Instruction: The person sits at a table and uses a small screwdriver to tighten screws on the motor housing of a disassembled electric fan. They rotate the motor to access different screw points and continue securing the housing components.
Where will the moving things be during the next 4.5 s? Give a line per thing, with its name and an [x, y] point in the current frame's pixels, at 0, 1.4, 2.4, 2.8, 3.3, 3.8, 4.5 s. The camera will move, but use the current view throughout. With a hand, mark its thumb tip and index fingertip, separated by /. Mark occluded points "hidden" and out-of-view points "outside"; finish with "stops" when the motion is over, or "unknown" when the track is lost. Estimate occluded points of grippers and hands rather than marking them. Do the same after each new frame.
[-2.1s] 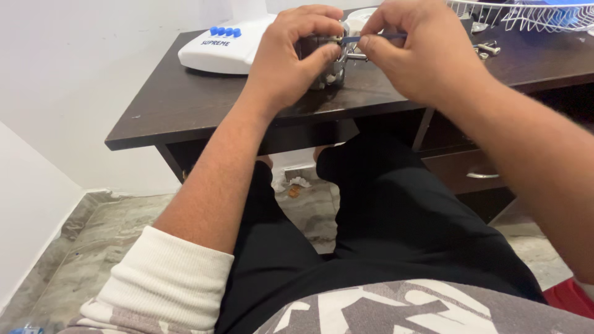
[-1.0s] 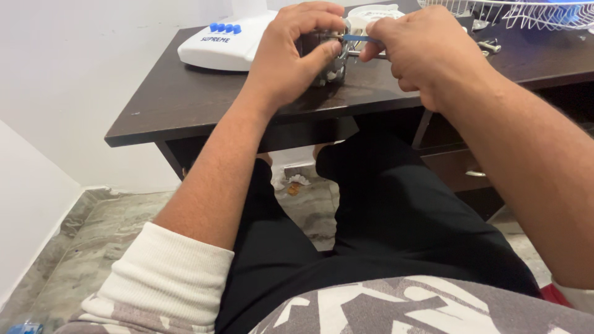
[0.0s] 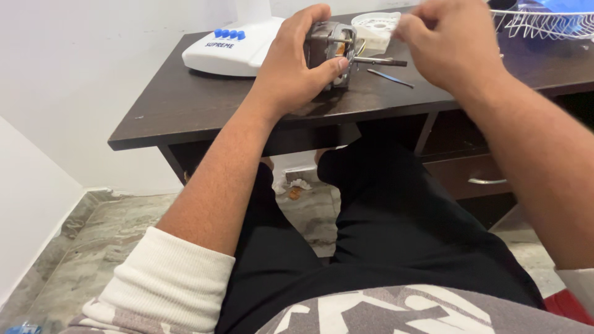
left hand: [343, 66]/[324, 12] [348, 69]/[328, 19] [346, 70]/[331, 25] stops
right hand: [403, 22]/[397, 26] [354, 29]/[361, 41] [359, 26]/[355, 51] [352, 34]/[351, 52] [351, 31]/[352, 52] [349, 33]/[349, 51] [353, 27]/[357, 54]

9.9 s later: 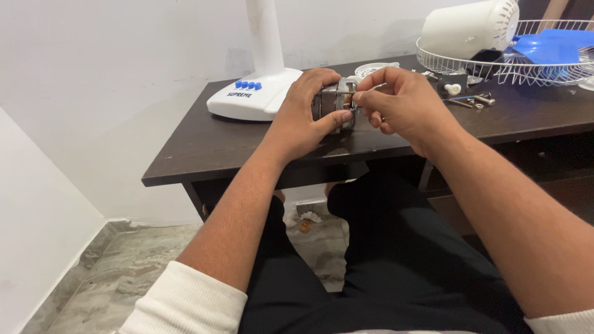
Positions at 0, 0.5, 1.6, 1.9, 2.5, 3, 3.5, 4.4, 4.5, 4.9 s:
right hand: [358, 95]/[361, 96] [357, 95]/[357, 100] [357, 86]/[356, 107] [355, 89]/[358, 100] [352, 89]/[353, 108] [352, 86]/[352, 104] [351, 101]/[357, 92] [351, 96]/[361, 90] [350, 96]/[356, 89] [344, 93]/[362, 87]

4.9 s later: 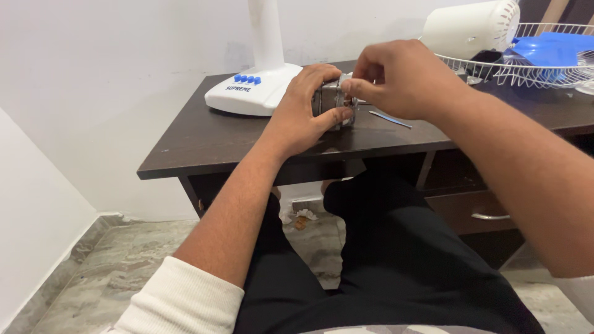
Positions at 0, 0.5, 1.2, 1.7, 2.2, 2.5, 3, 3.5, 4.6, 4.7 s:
right hand: [347, 89]/[365, 83] [349, 97]/[360, 86] [356, 96]/[363, 87] [354, 96]/[357, 86] [355, 92]/[359, 84] [350, 90]/[355, 80] [352, 92]/[359, 83] [350, 98]/[361, 84] [357, 96]/[362, 84] [356, 98]/[368, 84]

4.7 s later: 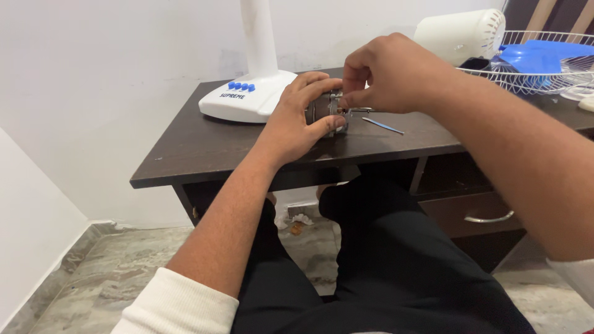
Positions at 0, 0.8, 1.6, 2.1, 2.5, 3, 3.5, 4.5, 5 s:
metal fan motor with shaft: [326, 111] [327, 107] [326, 107] [326, 106] [327, 107] [331, 106] [337, 111] [296, 108] [296, 108]
left hand: [344, 125]/[339, 84] [344, 125]/[317, 64] [346, 126]/[319, 64] [344, 124]/[320, 64] [343, 124]/[322, 67] [345, 124]/[323, 68] [351, 129]/[323, 72] [220, 122]/[212, 133] [189, 140]/[169, 128]
right hand: [349, 105]/[361, 92] [351, 104]/[353, 93] [351, 101]/[351, 91] [347, 108]/[356, 95] [353, 107]/[359, 96] [442, 83]/[439, 73] [468, 103]/[477, 98] [483, 89]/[498, 66] [419, 249]/[436, 211]

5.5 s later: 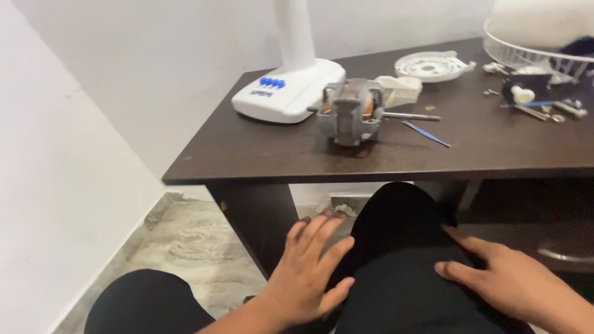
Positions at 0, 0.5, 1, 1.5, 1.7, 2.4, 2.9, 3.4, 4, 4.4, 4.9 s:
metal fan motor with shaft: [351, 111] [351, 111] [351, 111] [351, 111] [351, 111] [351, 111] [351, 111] [314, 123] [300, 112] [283, 113] [270, 114]
small blue screwdriver: [427, 135] [427, 135] [397, 117] [353, 130] [332, 148] [398, 162] [375, 132] [354, 104] [362, 96] [362, 91] [368, 74]
left hand: [351, 284]/[351, 242] [287, 227]/[284, 239] [278, 230]/[274, 232] [296, 285]/[256, 276] [283, 306]/[265, 275] [300, 314]/[276, 286] [369, 73]/[344, 64] [349, 105]/[308, 91] [331, 105]/[301, 93] [315, 103]/[289, 90] [316, 119]/[297, 89]
right hand: [442, 267]/[455, 233] [400, 156]/[400, 141] [398, 146]/[402, 137] [403, 170]/[401, 139] [392, 166]/[391, 148] [431, 168]/[435, 162] [402, 147]/[404, 154] [390, 112]/[385, 118] [395, 100]/[396, 112] [402, 96]/[403, 108] [420, 79]/[421, 88]

